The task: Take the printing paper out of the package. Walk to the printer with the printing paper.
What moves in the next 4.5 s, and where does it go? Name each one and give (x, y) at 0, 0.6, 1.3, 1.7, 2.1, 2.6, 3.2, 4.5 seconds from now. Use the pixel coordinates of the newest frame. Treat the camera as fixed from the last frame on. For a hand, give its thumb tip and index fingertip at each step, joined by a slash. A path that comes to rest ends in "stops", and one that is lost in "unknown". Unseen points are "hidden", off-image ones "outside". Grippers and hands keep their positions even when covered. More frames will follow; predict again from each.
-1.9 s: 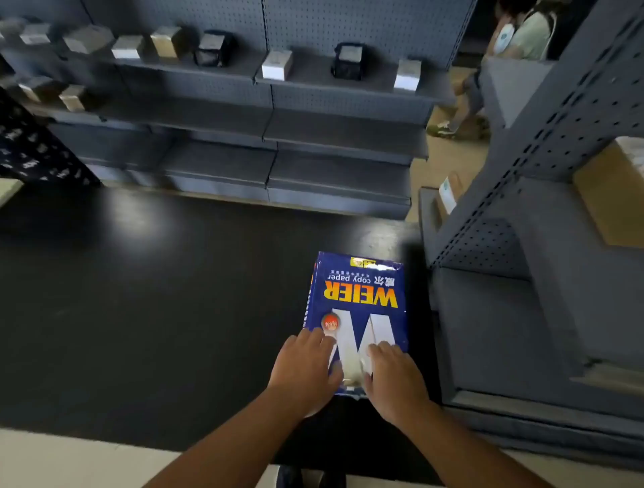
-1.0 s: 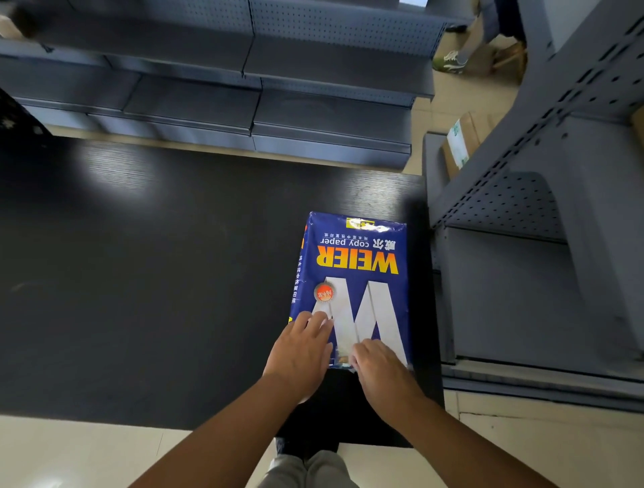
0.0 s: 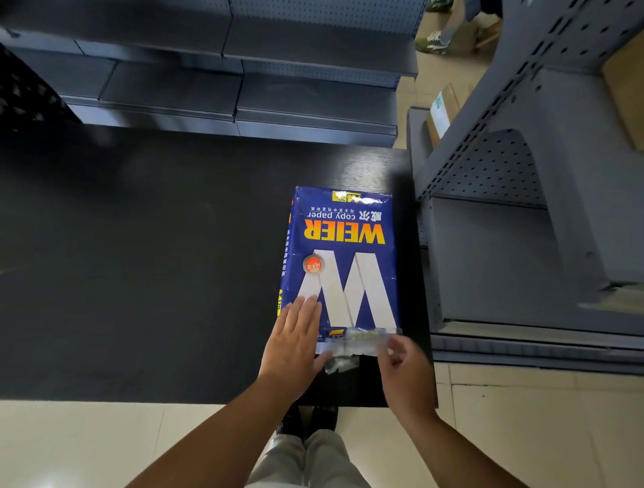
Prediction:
stack of white printing paper: hidden hidden hidden (353, 346) (340, 364) (341, 382) (329, 484) outside
left hand: (335, 348)/(318, 300) (330, 352)/(316, 304) (329, 352)/(316, 305) (327, 356)/(313, 308) (297, 352)/(278, 334) (295, 390)/(279, 355) outside/(259, 445) outside
right hand: (381, 343)/(387, 335) (390, 332)/(396, 329) (388, 331)/(389, 335) (388, 345)/(390, 345) (392, 393)/(396, 393) (384, 381)/(394, 352) outside/(393, 480) outside

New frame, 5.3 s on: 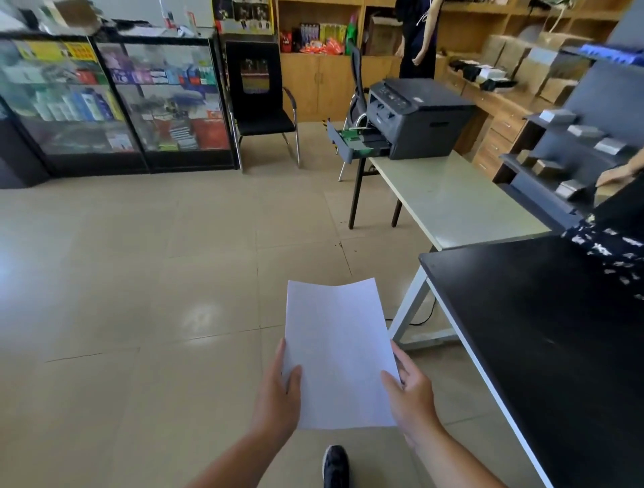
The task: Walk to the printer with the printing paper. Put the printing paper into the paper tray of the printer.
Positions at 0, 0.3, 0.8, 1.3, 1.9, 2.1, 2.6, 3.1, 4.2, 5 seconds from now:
stack of white printing paper: (339, 354) (335, 291) (308, 219) (290, 177) (296, 137) (303, 131) (327, 131) (348, 141) (362, 148) (362, 148)
left hand: (297, 369)/(284, 337) (302, 294)/(289, 274) (277, 215)/(269, 202) (262, 170)/(257, 158) (276, 126)/(271, 120) (284, 119)/(282, 113) (309, 115)/(311, 110) (335, 117)/(341, 115) (343, 126)/(350, 128) (350, 125)/(356, 126)
right hand: (387, 376)/(386, 344) (375, 298)/(375, 272) (333, 214)/(333, 196) (309, 169)/(311, 157) (314, 130)/(313, 119) (319, 126)/(319, 114) (331, 122)/(339, 115) (346, 136)/(355, 132) (366, 141)/(376, 144) (364, 148)/(362, 145)

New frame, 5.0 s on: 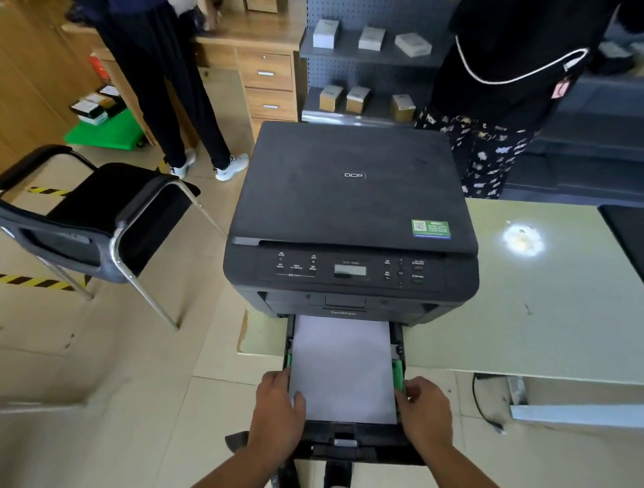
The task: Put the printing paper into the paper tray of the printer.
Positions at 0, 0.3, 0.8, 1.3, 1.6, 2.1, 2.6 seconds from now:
stack of white printing paper: (342, 368) (342, 368) (345, 368) (344, 364) (343, 354) stops
black printer paper tray with green guides: (342, 387) (342, 387) (342, 387) (342, 387) (341, 398) (347, 403) (340, 358)
left hand: (297, 389)/(289, 364) (296, 391)/(288, 366) (302, 386)/(291, 365) (305, 410)/(295, 374) (304, 483)/(303, 437) outside/(326, 485) (319, 449)/(322, 410)
right hand: (400, 391)/(401, 396) (401, 392)/(398, 401) (400, 392)/(396, 396) (388, 407)/(392, 403) (357, 437)/(357, 444) outside/(366, 470) (361, 417)/(359, 400)

